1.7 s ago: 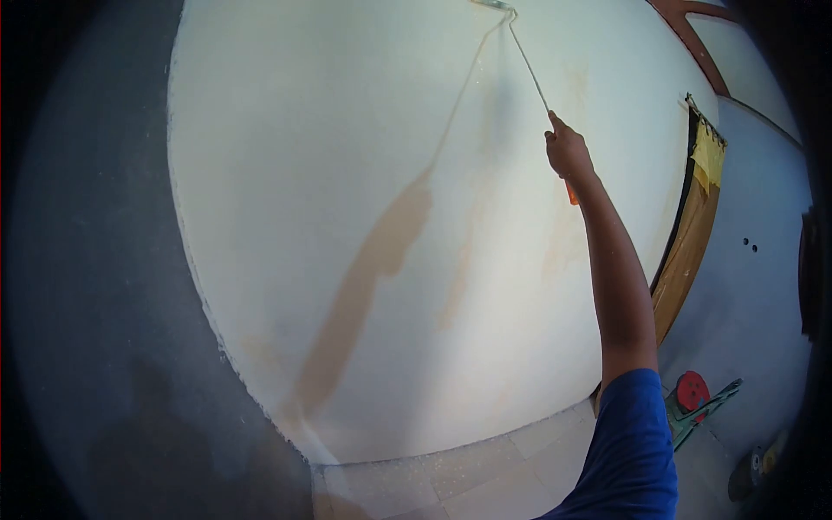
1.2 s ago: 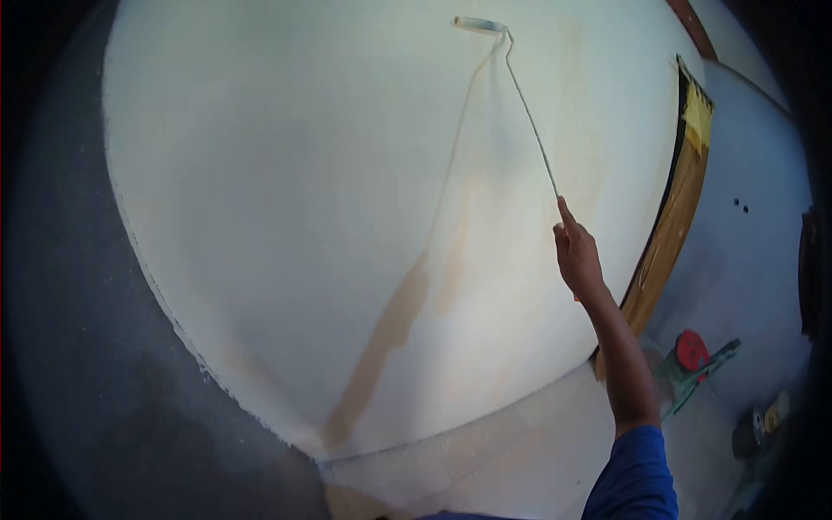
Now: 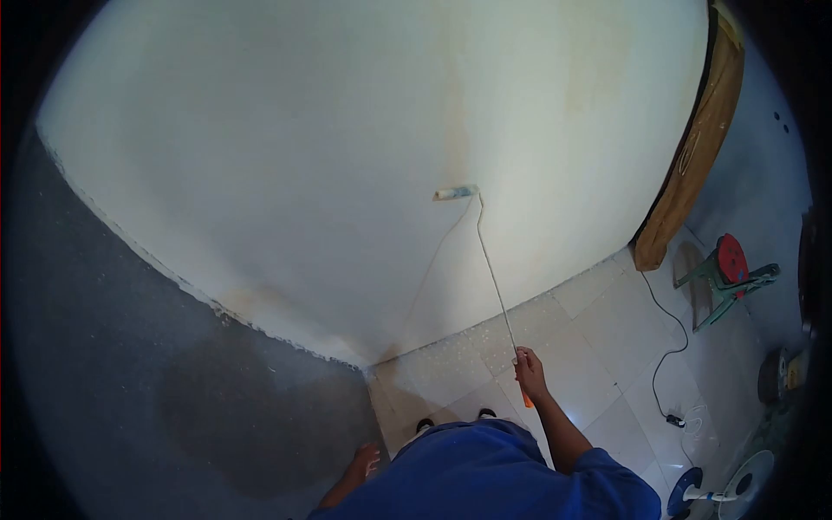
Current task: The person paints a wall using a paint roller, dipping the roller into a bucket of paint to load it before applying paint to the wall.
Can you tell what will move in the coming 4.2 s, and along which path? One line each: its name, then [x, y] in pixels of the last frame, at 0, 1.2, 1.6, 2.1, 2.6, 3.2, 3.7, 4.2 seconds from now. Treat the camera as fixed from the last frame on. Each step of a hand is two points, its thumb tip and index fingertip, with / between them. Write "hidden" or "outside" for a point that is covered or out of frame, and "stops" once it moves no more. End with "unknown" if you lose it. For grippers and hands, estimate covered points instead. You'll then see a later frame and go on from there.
long paint roller with orange handle: [499, 294] [503, 261] [497, 269] [501, 271] [505, 260] [503, 233] [503, 248] [518, 270]
left hand: [372, 445]/[371, 441] [390, 455]/[386, 454] [394, 456]/[389, 453] [393, 456]/[388, 457] [392, 459]/[388, 459] [395, 458]/[389, 456] [398, 457]/[397, 458] [404, 451]/[401, 451]
right hand: [517, 354]/[512, 352] [522, 318]/[522, 333] [516, 326]/[515, 339] [518, 330]/[516, 345] [521, 320]/[520, 335] [522, 302]/[520, 318] [521, 311]/[519, 328] [541, 326]/[541, 350]

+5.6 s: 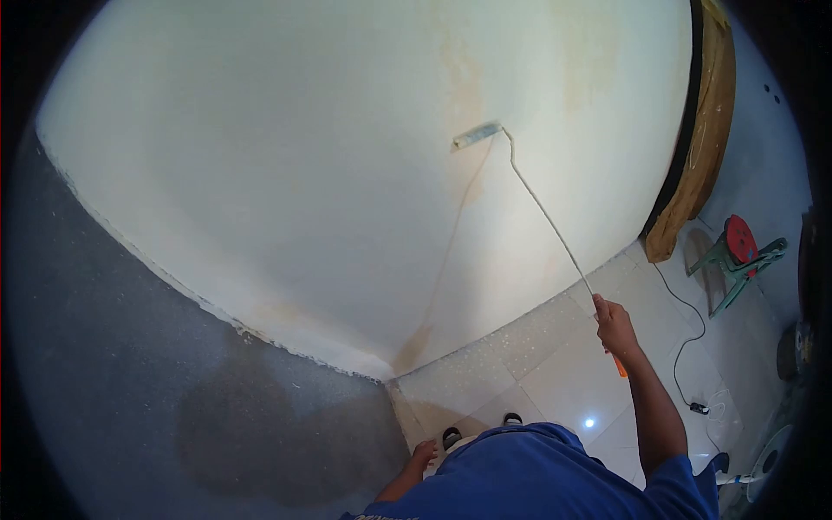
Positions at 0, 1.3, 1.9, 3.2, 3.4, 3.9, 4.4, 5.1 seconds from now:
long paint roller with orange handle: [559, 235] [547, 217] [553, 227] outside outside hidden [529, 13] [528, 292]
left hand: [433, 440]/[432, 444] [424, 450]/[423, 452] [427, 449]/[429, 453] [409, 398]/[411, 405] [408, 376]/[410, 382] [407, 364]/[411, 370] [426, 435]/[428, 441] [431, 454]/[430, 459]
right hand: [595, 294]/[600, 322] [574, 285]/[573, 311] [585, 292]/[586, 315] [580, 26]/[578, 66] outside/[560, 15] unknown

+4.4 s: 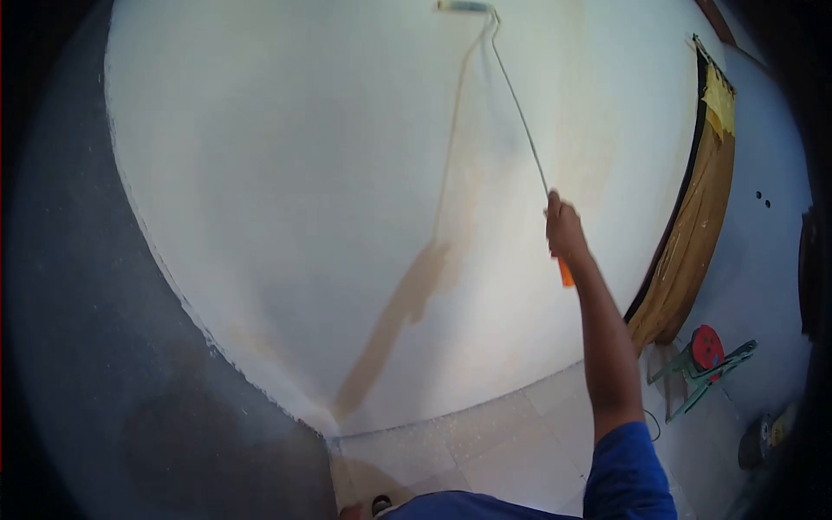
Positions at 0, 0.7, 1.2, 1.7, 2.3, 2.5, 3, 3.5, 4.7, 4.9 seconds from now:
long paint roller with orange handle: [530, 136] [479, 379] [473, 389] [467, 386] [477, 378] [478, 368] [471, 384] [479, 350] [482, 342] [482, 356]
left hand: [358, 491]/[359, 497] [359, 510]/[357, 514] [359, 505]/[357, 509] [355, 513]/[350, 513] [351, 517]/outside [356, 509]/[353, 512] [353, 516]/[352, 519] stops
right hand: [551, 193]/[545, 221] [496, 427]/[495, 438] [483, 432]/[479, 450] [475, 436]/[473, 452] [489, 424]/[488, 439] [489, 415]/[488, 431] [481, 428]/[480, 444] [487, 402]/[486, 418] [489, 397]/[487, 414] [490, 405]/[490, 421]

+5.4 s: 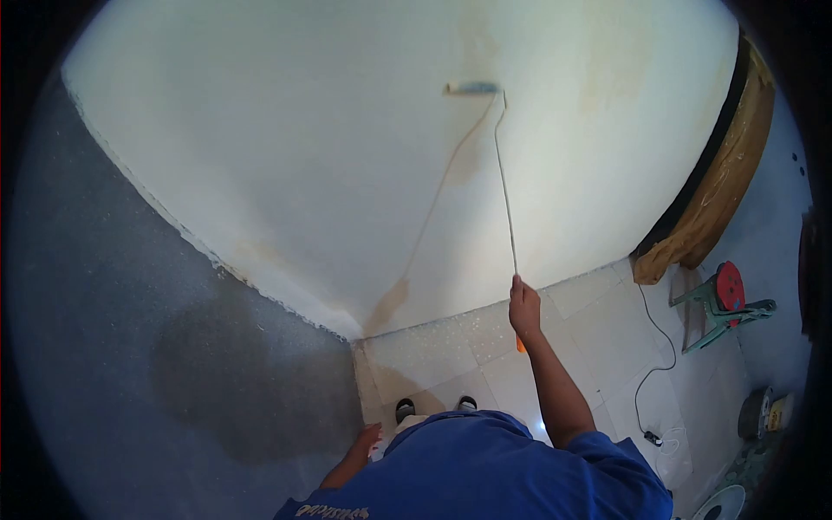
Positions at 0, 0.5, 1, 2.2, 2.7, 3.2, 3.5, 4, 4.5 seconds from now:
long paint roller with orange handle: [508, 212] [504, 257] [520, 166] [522, 207] [520, 197] [518, 205] [508, 234] [529, 129] [482, 287]
right hand: [515, 278]/[515, 301] [512, 317]/[512, 338] [523, 238]/[519, 266] [528, 274]/[526, 297] [525, 266]/[521, 290] [525, 275]/[522, 300] [515, 295]/[511, 317] [535, 199]/[532, 232] [491, 337]/[491, 355]

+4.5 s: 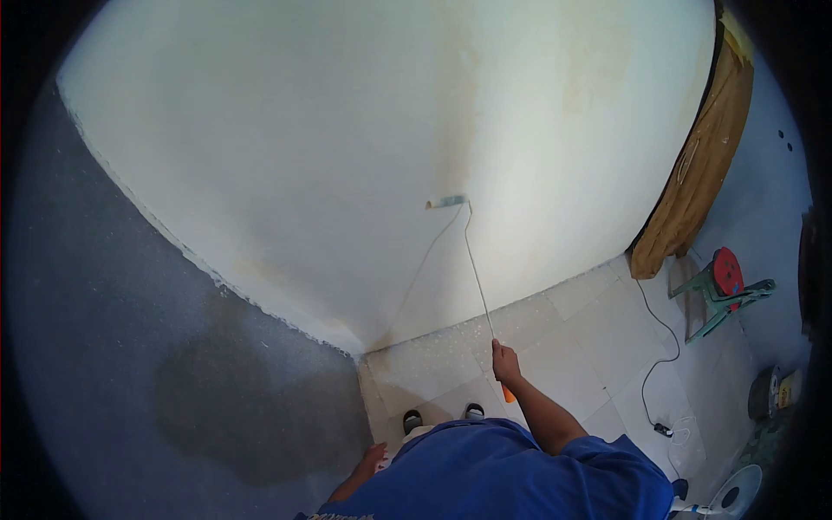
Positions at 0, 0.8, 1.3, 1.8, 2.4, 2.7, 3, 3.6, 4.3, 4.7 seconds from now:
long paint roller with orange handle: [481, 291] [489, 295] [492, 261] [502, 74] [496, 142] [501, 130] [508, 75] outside hidden [524, 36]
left hand: [386, 451]/[386, 438] [383, 442]/[381, 444] [387, 439]/[386, 442] [409, 387]/[410, 388] [412, 356]/[414, 357] [403, 340]/[406, 340] [388, 337]/[391, 338] [374, 336]/[377, 338] [379, 347]/[380, 348] [390, 363]/[391, 365]
right hand: [493, 339]/[494, 358] [501, 339]/[502, 356] [505, 317]/[505, 334] [522, 145]/[527, 181] [512, 216]/[511, 242] [513, 223]/[520, 194] [520, 170]/[527, 131] outside outside [547, 131]/[553, 85]

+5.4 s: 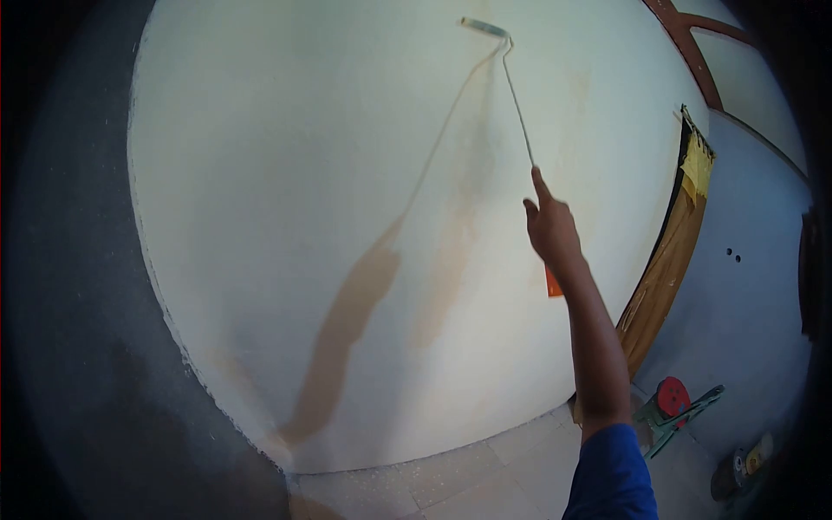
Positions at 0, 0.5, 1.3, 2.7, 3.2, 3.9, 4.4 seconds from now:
long paint roller with orange handle: [526, 140] [520, 80] [447, 383] [442, 427] [443, 426] [443, 414] [470, 356]
left hand: [332, 490]/[330, 492] [333, 498]/[331, 500] outside [454, 481]/[455, 481] [458, 479]/[458, 482] [458, 472]/[461, 475] [471, 422]/[472, 425]
right hand: [526, 206]/[536, 172] [512, 134]/[526, 104] [451, 456]/[458, 426] [447, 486]/[451, 467] [456, 488]/[463, 471] [462, 481]/[452, 499] [475, 431]/[466, 449]

